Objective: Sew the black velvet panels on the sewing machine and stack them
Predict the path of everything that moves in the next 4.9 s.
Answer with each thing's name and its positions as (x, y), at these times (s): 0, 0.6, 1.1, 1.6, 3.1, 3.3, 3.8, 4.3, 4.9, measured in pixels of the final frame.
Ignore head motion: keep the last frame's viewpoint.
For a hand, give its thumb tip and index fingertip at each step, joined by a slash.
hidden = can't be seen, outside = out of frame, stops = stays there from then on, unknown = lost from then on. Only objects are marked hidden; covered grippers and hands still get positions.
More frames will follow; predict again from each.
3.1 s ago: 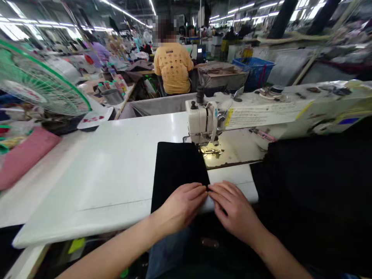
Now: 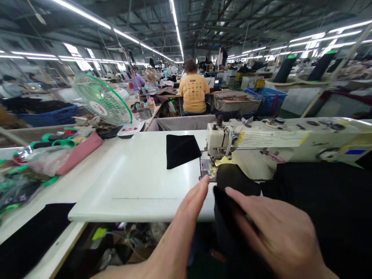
black velvet panel: (235, 205) (217, 222) (225, 140) (217, 214) (223, 198) (224, 200) (230, 208) (216, 193) (222, 190)
left hand: (221, 278)/(206, 187) (210, 237)/(215, 191) (177, 134)/(182, 131) (172, 248)/(177, 255) (177, 215)/(182, 217) (186, 228)/(194, 220) (204, 180)/(202, 180) (194, 171)/(193, 174) (193, 167)/(191, 169)
right hand: (233, 211)/(222, 197) (225, 228)/(213, 210) (263, 140)/(282, 164) (259, 230)/(258, 237) (245, 172)/(246, 172) (249, 177)/(248, 173) unknown

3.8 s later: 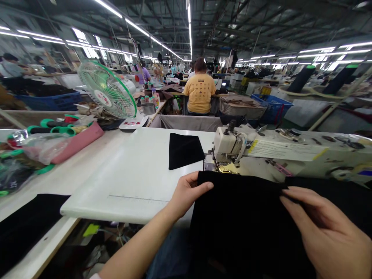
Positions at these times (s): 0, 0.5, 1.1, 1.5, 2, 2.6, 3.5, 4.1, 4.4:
black velvet panel: (241, 221) (227, 203) (232, 199) (232, 199) (229, 198) (223, 195) (201, 199) (199, 195) (199, 179)
left hand: (213, 186)/(210, 185) (204, 176)/(202, 178) (203, 172)/(199, 173) (201, 173)/(197, 174) (197, 170)/(187, 172) (193, 173)/(180, 177) (214, 166)/(214, 164) (214, 164)/(216, 162) (220, 199)/(222, 197)

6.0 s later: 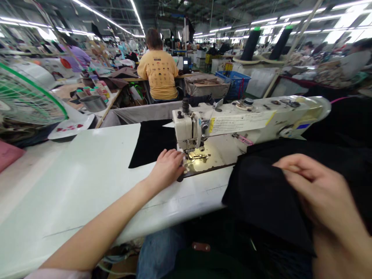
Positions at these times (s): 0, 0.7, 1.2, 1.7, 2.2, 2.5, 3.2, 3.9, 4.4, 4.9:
black velvet panel: (267, 198) (197, 184) (174, 48) (180, 208) (183, 186) (184, 186) (186, 208) (189, 206) (181, 205) (179, 209)
left hand: (186, 169)/(189, 155) (187, 171)/(181, 190) unknown
right hand: (281, 174)/(280, 172) (211, 177)/(209, 173) (268, 102)/(255, 99) (221, 232)/(223, 235) (200, 169)/(201, 170) (198, 168)/(204, 170) (204, 187)/(207, 181) (217, 183)/(217, 177) (209, 186)/(210, 184) unknown

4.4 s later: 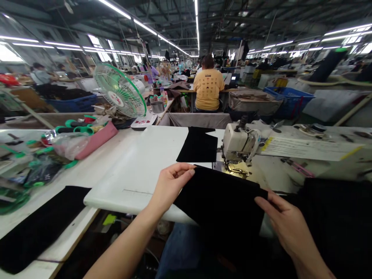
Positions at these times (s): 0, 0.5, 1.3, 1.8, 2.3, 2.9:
black velvet panel: (224, 203) (230, 203) (223, 197) (224, 200) (202, 197) (206, 196)
left hand: (197, 172)/(196, 169) (198, 171)/(194, 174) (197, 170)/(187, 171) (198, 173)/(184, 177) (212, 157)/(209, 155) (223, 165)/(223, 162)

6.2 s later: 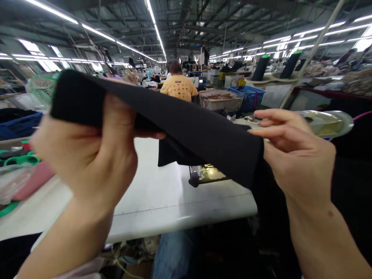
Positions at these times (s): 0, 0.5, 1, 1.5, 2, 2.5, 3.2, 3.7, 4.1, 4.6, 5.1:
black velvet panel: (186, 128) (195, 207) (191, 187) (172, 186) (143, 193) (124, 195) (206, 175) (217, 177) (185, 188) (195, 187) (192, 183)
right hand: (252, 137)/(250, 137) (235, 224)/(237, 236) (208, 178)/(211, 178) (210, 182)/(212, 176) (227, 180)/(230, 179) (233, 183)/(235, 183) (233, 179)/(233, 181) (232, 174)/(236, 177) (212, 215)/(213, 218) (223, 216)/(218, 219) (221, 216)/(214, 216)

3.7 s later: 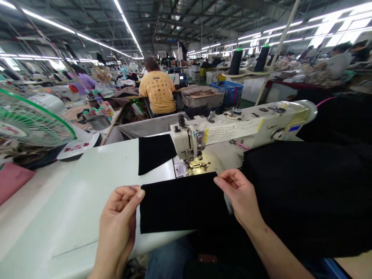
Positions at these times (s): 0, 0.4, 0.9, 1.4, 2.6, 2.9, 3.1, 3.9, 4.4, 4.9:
black velvet panel: (183, 203) (142, 227) (168, 208) (163, 205) (153, 159) (153, 160) (132, 169) stops
black velvet panel: hidden hidden hidden hidden hidden hidden (273, 176) (207, 202) (194, 214) (183, 224)
left hand: (145, 192)/(132, 197) (164, 168)/(163, 168) (183, 170)/(182, 169) (185, 171)/(183, 166) (184, 172)/(188, 168) (180, 174)/(180, 163) (183, 182)/(186, 169) (189, 185)/(196, 178) unknown
right hand: (215, 178)/(220, 179) (199, 225)/(200, 228) (211, 222)/(206, 226) (209, 222)/(202, 223) (276, 178)/(280, 178) (278, 178)/(281, 183) (282, 181)/(285, 183) (196, 213)/(208, 181) unknown

